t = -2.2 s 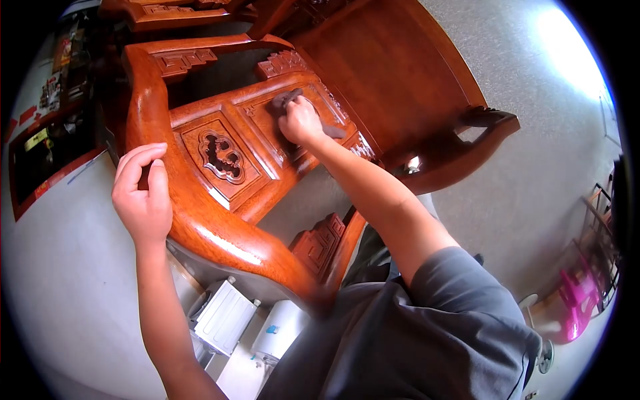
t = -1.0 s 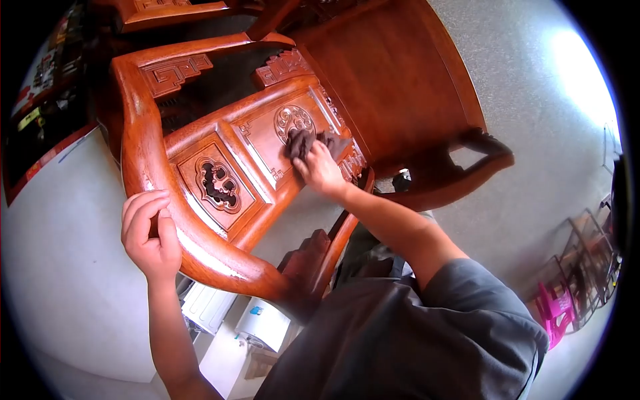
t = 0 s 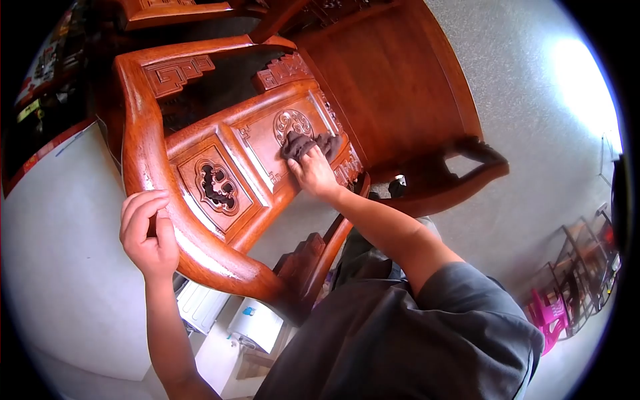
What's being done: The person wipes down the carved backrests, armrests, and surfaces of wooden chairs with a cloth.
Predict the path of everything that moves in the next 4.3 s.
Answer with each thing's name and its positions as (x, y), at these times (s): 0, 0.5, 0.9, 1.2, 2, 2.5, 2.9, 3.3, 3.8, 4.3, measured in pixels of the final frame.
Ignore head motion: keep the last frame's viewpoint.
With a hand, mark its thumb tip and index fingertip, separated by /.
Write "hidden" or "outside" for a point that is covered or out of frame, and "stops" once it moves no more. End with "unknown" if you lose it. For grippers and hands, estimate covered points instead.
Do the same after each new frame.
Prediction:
dark brown cloth: (303, 146) (315, 153) (304, 146) (253, 148) (334, 170) (333, 161) (315, 96) (329, 121) (341, 131) (319, 84)
right hand: (288, 162)/(293, 148) (304, 167)/(304, 155) (289, 157)/(296, 154) (227, 170)/(235, 161) (333, 179)/(341, 174) (324, 173)/(327, 161) (304, 106)/(309, 103) (314, 122)/(323, 122) (332, 128)/(338, 132) (312, 90)/(314, 90)

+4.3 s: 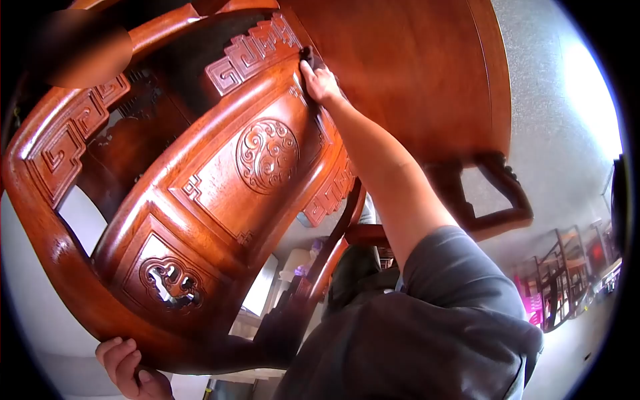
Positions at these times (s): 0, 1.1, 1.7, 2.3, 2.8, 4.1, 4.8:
dark brown cloth: (311, 60) (350, 133) (305, 28) (324, 68) (331, 79) (330, 73) (250, 67)
left hand: (137, 366)/(133, 350) (137, 372)/(134, 357) (138, 373)/(135, 356) (134, 382)/(130, 354) (133, 378)/(132, 354) (134, 379)/(129, 353) (130, 385)/(125, 352)
right hand: (299, 70)/(303, 67) (337, 135)/(342, 137) outside (339, 113)/(331, 86) (339, 93)/(331, 83) (334, 100)/(330, 92) (263, 102)/(239, 91)

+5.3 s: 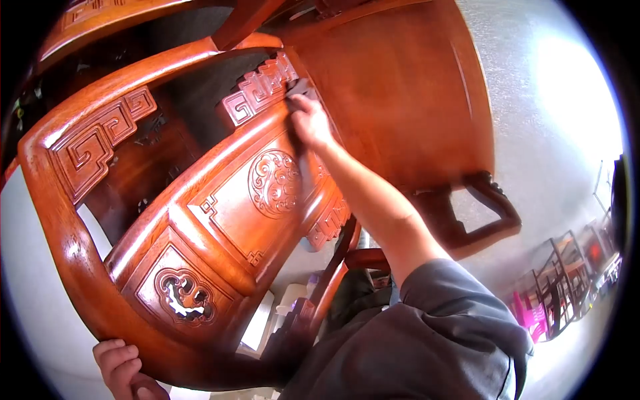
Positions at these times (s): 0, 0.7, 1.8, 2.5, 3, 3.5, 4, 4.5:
dark brown cloth: (299, 94) (231, 281) (360, 399) (402, 339) (380, 263) (466, 260) (485, 243) (401, 262)
left hand: (143, 387)/(135, 358) (126, 387)/(126, 375) outside/(362, 399) (387, 346)/(393, 331) (383, 266)/(373, 257) (472, 263)/(468, 260) (480, 256)/(487, 246) (403, 270)/(395, 263)
right hand: (297, 114)/(291, 98) (221, 308)/(209, 291) outside unknown

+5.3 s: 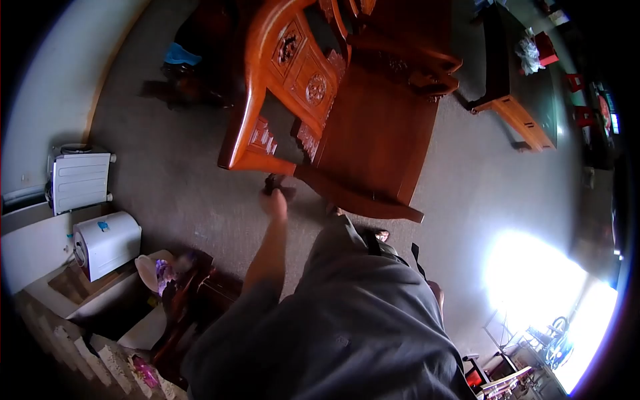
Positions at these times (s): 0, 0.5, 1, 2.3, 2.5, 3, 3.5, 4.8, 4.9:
dark brown cloth: (277, 186) (233, 117) (250, 27) (210, 143) (217, 139) (231, 109) outside outside outside
left hand: (275, 188)/(269, 183) (246, 131)/(218, 117) (260, 34)/(231, 26) (210, 142)/(224, 131) (208, 141)/(218, 130) (211, 142)/(214, 131) (239, 130)/(230, 120) stops
right hand: (423, 285)/(426, 283) (431, 265)/(433, 262) (417, 286)/(417, 284) (206, 173)/(193, 140) (223, 167)/(217, 137) (226, 150)/(220, 131) outside outside outside

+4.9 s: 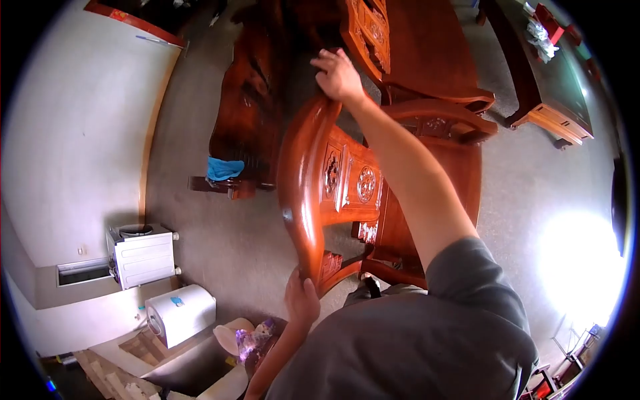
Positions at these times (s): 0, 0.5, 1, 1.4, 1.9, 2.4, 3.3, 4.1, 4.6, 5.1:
dark brown cloth: (324, 76) (308, 232) (332, 294) (341, 281) (320, 220) (330, 186) (337, 148) (333, 150) (335, 135) (333, 152)
left hand: (308, 280)/(298, 267) (280, 279)/(285, 259) (265, 289)/(271, 274) (275, 262)/(274, 244) (301, 157)/(290, 139) (296, 162)/(290, 142) stops
right hand: (316, 73)/(312, 61) (290, 263)/(285, 255) (334, 301)/(332, 297) (358, 277)/(362, 268) (318, 240)/(319, 216) (323, 205)/(325, 185) (331, 145)/(340, 146) (327, 148)/(337, 146) (331, 134)/(339, 134) (329, 148)/(334, 147)

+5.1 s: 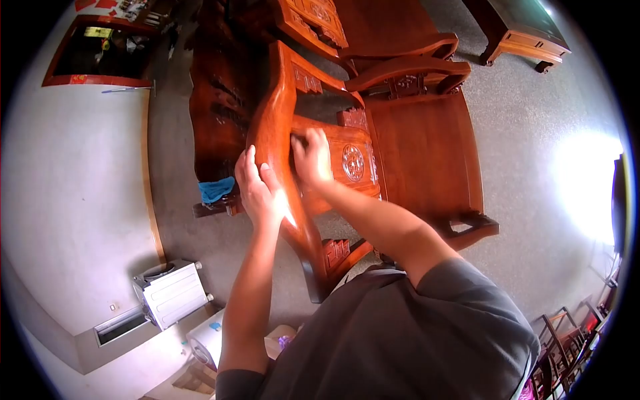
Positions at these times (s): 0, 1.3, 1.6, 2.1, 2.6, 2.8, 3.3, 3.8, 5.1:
dark brown cloth: (301, 142) (313, 138) (325, 179) (313, 200) (317, 201) (331, 193) (316, 188) (311, 196) (306, 161)
right hand: (296, 140)/(300, 137) (310, 132)/(316, 129) (324, 175)/(327, 170) (310, 204)/(310, 196) (316, 202)/(316, 196) (329, 196)/(333, 191) (311, 189)/(316, 185) (310, 200)/(310, 191) (302, 163)/(310, 156)

